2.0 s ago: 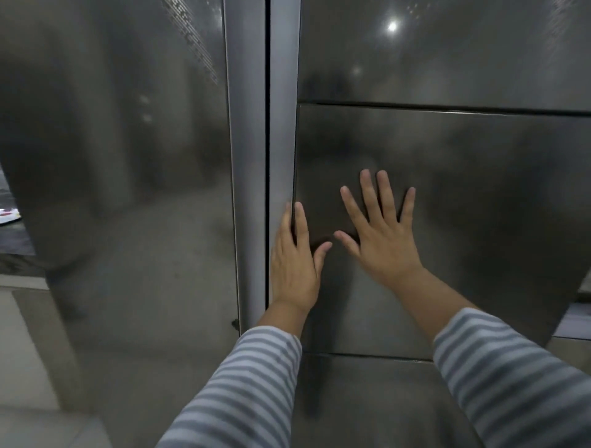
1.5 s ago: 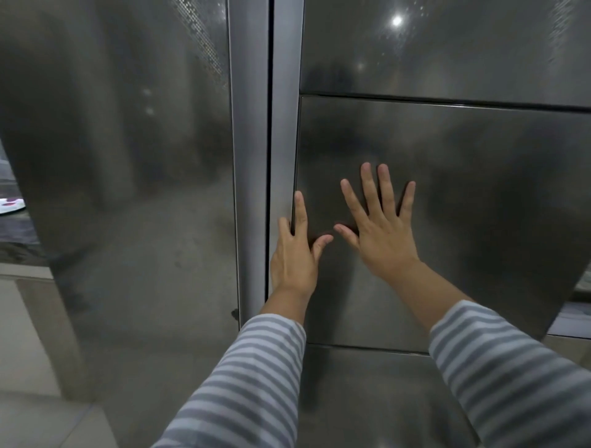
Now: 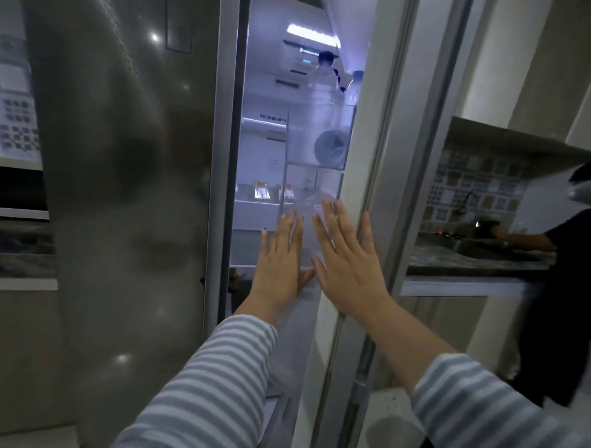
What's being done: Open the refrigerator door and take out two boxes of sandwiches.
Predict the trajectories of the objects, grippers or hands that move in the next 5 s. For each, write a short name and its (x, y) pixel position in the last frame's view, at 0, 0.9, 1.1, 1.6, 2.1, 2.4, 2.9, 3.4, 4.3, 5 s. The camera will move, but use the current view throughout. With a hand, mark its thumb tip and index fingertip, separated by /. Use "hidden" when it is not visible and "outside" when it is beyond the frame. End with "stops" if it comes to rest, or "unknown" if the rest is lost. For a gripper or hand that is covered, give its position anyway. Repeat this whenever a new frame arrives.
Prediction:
stainless steel refrigerator door: (369, 226) (462, 258) (461, 259) (410, 256) stops
clear plastic sandwich box: (262, 191) (262, 191) (262, 191) (262, 191) (262, 191) (262, 191) (262, 191) (262, 187) (268, 205) (228, 322)
clear plastic sandwich box: (287, 193) (287, 193) (287, 193) (287, 193) (287, 193) (287, 193) (287, 193) (283, 190) (296, 210) (263, 316)
left hand: (319, 262)/(299, 215) (433, 316)/(427, 249) (426, 310)/(426, 249) (281, 291)/(279, 250) (258, 275)/(255, 248) (269, 244)/(266, 229) (267, 195)/(267, 186) (271, 193)/(264, 182) (279, 212)/(268, 192) (244, 328)/(228, 302)
right hand: (317, 255)/(320, 212) (443, 297)/(456, 246) (443, 296)/(455, 245) (313, 293)/(310, 256) (279, 277)/(286, 258) (284, 243)/(290, 235) (284, 197)/(286, 192) (279, 189)/(287, 180) (290, 210)/(301, 196) (254, 318)/(267, 294)

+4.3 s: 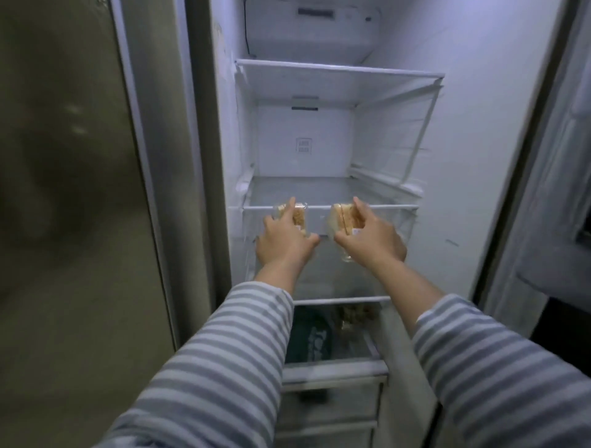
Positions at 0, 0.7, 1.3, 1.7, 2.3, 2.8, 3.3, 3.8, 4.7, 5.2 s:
clear plastic sandwich box: (293, 222) outside outside hidden outside outside outside outside outside outside
clear plastic sandwich box: (347, 224) outside outside outside outside outside outside outside (15, 160) outside
left hand: (315, 234)/(292, 195) outside unknown
right hand: (338, 228)/(357, 196) outside/(303, 441) outside outside outside outside outside outside (0, 159)/(25, 147) outside

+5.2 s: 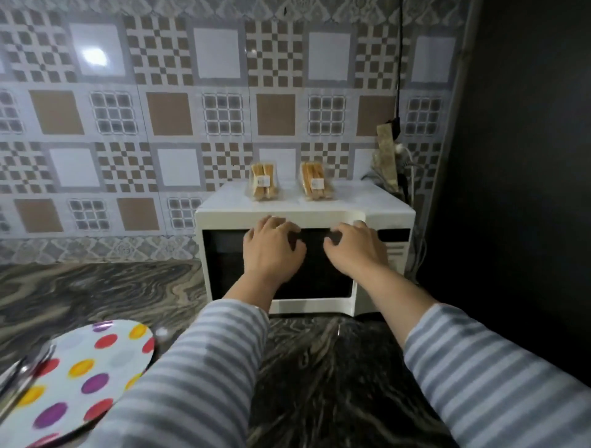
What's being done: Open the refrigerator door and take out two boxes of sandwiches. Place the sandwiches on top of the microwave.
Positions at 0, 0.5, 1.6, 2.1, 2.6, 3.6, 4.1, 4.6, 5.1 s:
left hand: (300, 237)/(298, 223) outside unknown
right hand: (326, 235)/(332, 228) outside unknown

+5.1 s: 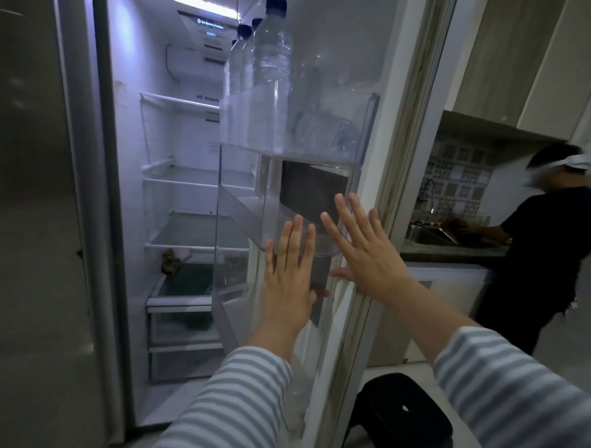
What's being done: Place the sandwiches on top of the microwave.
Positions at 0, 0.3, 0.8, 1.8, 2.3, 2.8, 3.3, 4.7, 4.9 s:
stainless steel refrigerator door: (319, 226) (315, 224) (271, 215) (208, 198) (218, 192) (223, 187) (210, 185) (69, 295) hidden
left hand: (324, 296)/(305, 225) (294, 293)/(271, 221) (191, 272)/(159, 202) (129, 235)/(124, 187) (161, 242)/(150, 201) (163, 228)/(149, 191) (163, 225)/(151, 192) outside outside
right hand: (332, 277)/(328, 210) (302, 276)/(294, 208) (180, 246)/(175, 198) (161, 219)/(157, 183) (177, 230)/(175, 200) (169, 217)/(168, 192) (170, 217)/(167, 192) outside outside

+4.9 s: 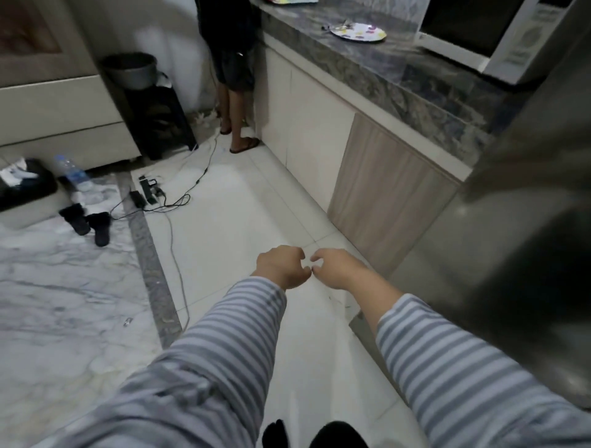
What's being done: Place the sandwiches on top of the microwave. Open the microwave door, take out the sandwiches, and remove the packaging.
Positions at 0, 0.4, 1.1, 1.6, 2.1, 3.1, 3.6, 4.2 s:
white microwave door with dark window: (466, 20) (466, 20) (466, 20) (466, 20) (466, 20) (461, 19) (459, 22) (457, 29)
left hand: (309, 265)/(303, 254) (284, 198)/(281, 194) (326, 96)/(327, 95) (403, 28)/(407, 31) (486, 22)/outside (508, 29)/outside outside outside
right hand: (314, 265)/(311, 257) (293, 200)/(292, 198) (337, 97)/(336, 101) (419, 35)/(422, 37) (509, 21)/outside (520, 34)/outside outside outside

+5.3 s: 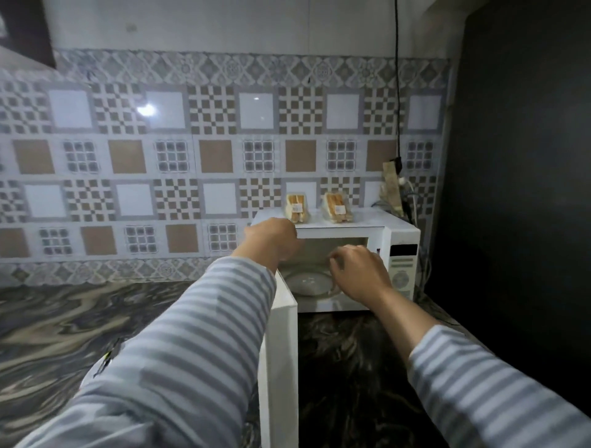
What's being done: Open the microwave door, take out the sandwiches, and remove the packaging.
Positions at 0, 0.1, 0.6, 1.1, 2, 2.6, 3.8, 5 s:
clear plastic sandwich box: (296, 208) (296, 208) (297, 205) (298, 203) (317, 257) (333, 353) (342, 354) (342, 357)
clear plastic sandwich box: (337, 208) (337, 208) (335, 205) (331, 205) (364, 258) (389, 350) (400, 348) (400, 348)
left hand: (299, 239)/(289, 235) (309, 227)/(298, 222) (316, 203)/(305, 184) (307, 208)/(292, 189) (336, 264)/(312, 237) (353, 365)/(327, 332) (348, 384)/(322, 353) (349, 390)/(323, 353)
right hand: (333, 257)/(331, 258) (337, 245)/(333, 245) (335, 204)/(338, 191) (326, 211)/(334, 187) (356, 271)/(368, 238) (382, 365)/(390, 327) (353, 383)/(346, 379) (356, 385)/(353, 389)

